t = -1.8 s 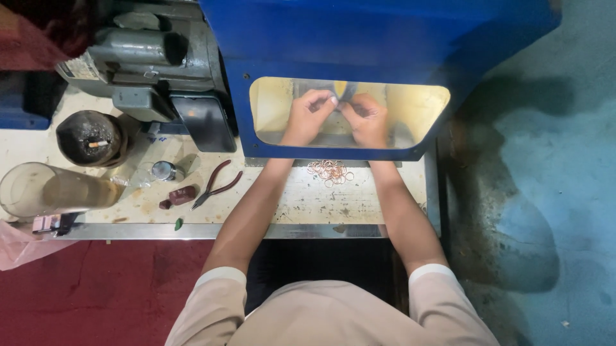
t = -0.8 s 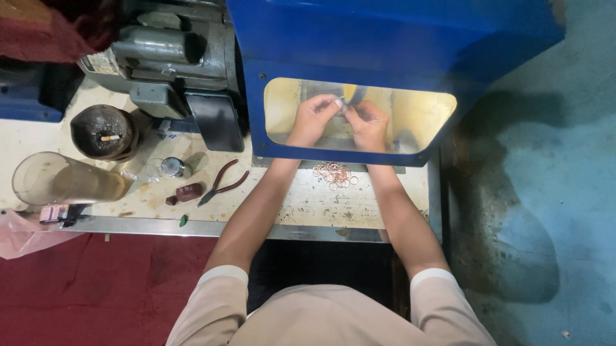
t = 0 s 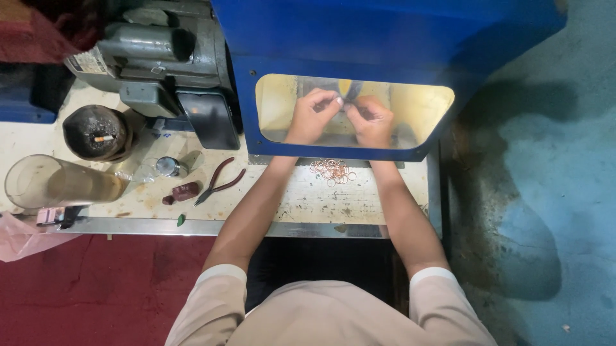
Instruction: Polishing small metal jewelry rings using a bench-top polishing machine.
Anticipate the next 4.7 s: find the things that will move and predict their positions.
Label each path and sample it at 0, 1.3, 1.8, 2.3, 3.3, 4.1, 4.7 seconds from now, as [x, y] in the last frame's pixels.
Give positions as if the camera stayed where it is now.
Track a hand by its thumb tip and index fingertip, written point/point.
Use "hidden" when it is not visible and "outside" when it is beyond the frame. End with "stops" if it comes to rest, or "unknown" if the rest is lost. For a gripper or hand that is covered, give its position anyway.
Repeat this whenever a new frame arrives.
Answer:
small metal ring: [344, 102] [345, 103] [346, 103] [346, 101] [302, 179] [341, 105] [341, 103]
left hand: [342, 101]/[342, 98] [346, 106]/[350, 107] [346, 101]/[349, 99] [340, 97]/[340, 94] [307, 82]/[317, 87] [338, 105]/[341, 102] [336, 99]/[340, 98]
right hand: [346, 104]/[348, 105] [347, 107]/[348, 108] [349, 101]/[349, 107] [352, 104]/[356, 104] [304, 181]/[296, 183] [345, 105]/[346, 104] [340, 101]/[340, 105]

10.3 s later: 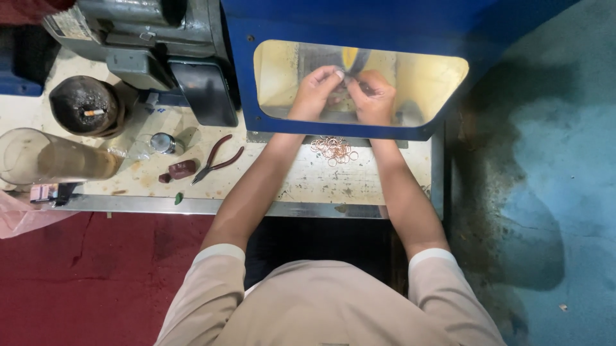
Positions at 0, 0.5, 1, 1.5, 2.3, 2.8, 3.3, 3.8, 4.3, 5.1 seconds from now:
small metal ring: [345, 77] [346, 77] [342, 80] [340, 78] [340, 73] [339, 75] [326, 201] [341, 211] [337, 218] [341, 75]
left hand: [343, 73]/[345, 72] [346, 73]/[347, 70] [341, 80]/[343, 82] [341, 80]/[340, 75] [341, 73]/[338, 67] [329, 71]/[330, 67] [313, 58]/[316, 56] [313, 59]/[319, 58] [314, 59]/[320, 59] [339, 77]/[340, 69]
right hand: [350, 77]/[352, 79] [347, 78]/[348, 80] [340, 85]/[344, 81] [339, 77]/[344, 76] [338, 71]/[340, 74] [339, 76]/[340, 78] [325, 209]/[326, 200] [332, 217]/[339, 211] [336, 216]/[337, 215] [338, 76]/[342, 78]

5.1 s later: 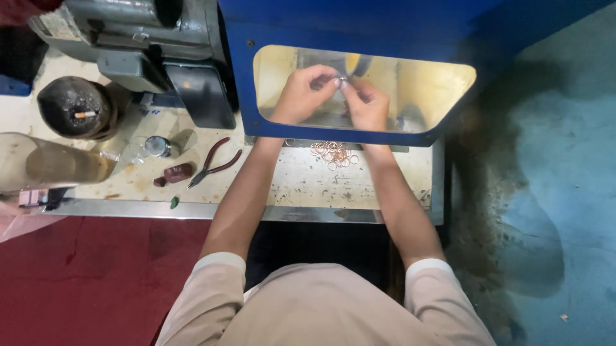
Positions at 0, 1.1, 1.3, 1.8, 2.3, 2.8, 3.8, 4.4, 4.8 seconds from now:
small metal ring: [342, 80] [347, 77] [345, 74] [350, 80] [347, 77] [350, 78] [353, 80] [348, 93] [321, 212]
left hand: [340, 82]/[341, 74] [345, 74]/[345, 71] [344, 73]/[345, 69] [349, 77]/[351, 74] [346, 73]/[346, 69] [348, 74]/[352, 73] [350, 77]/[353, 76] [338, 75]/[343, 74] [326, 67]/[333, 68]
right hand: [339, 80]/[343, 82] [347, 77]/[347, 85] [344, 77]/[344, 84] [349, 85]/[350, 87] [345, 80]/[347, 83] [353, 80]/[353, 82] [356, 83]/[355, 86] [352, 99]/[352, 99] [319, 218]/[324, 214]

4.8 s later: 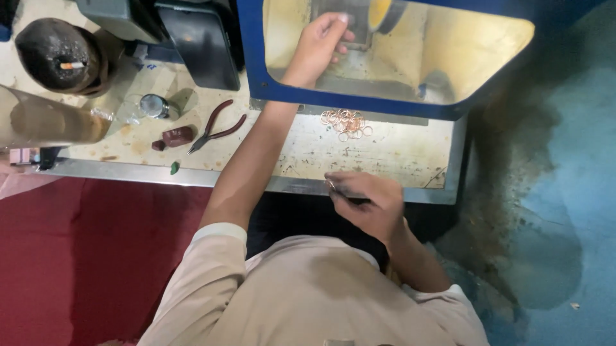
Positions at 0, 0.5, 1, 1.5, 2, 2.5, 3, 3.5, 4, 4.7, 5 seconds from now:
small metal ring: [331, 185] [357, 203] [332, 249] [326, 292] [333, 306] [335, 307] [335, 306] [338, 301] stops
left hand: [344, 19]/[352, 21] [336, 109]/[341, 113] [332, 270]/[330, 249] [313, 308]/[319, 297] [325, 325]/[328, 311] [324, 328]/[327, 310] [325, 325]/[328, 310] [325, 319]/[328, 310] [325, 314]/[326, 307] [323, 307]/[325, 303] [323, 306]/[324, 302]
right hand: [328, 191]/[334, 187] [362, 203]/[367, 206] [330, 259]/[336, 257] [329, 285]/[332, 274] [334, 302]/[335, 289] [336, 302]/[336, 294] [335, 302]/[334, 292] [340, 296]/[335, 285] stops

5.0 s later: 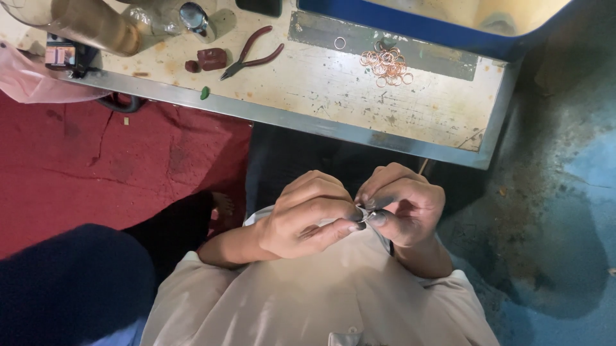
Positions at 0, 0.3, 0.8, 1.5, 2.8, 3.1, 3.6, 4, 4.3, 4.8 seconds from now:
small metal ring: [366, 215] [364, 207] hidden hidden outside outside outside outside outside outside
left hand: [354, 220]/[355, 216] [353, 213]/[354, 213] [328, 53]/[325, 51] outside outside outside outside outside outside outside
right hand: [368, 214]/[367, 206] [362, 206]/[364, 198] [405, 98]/[409, 89] [414, 15]/[426, 6] outside outside outside outside outside outside

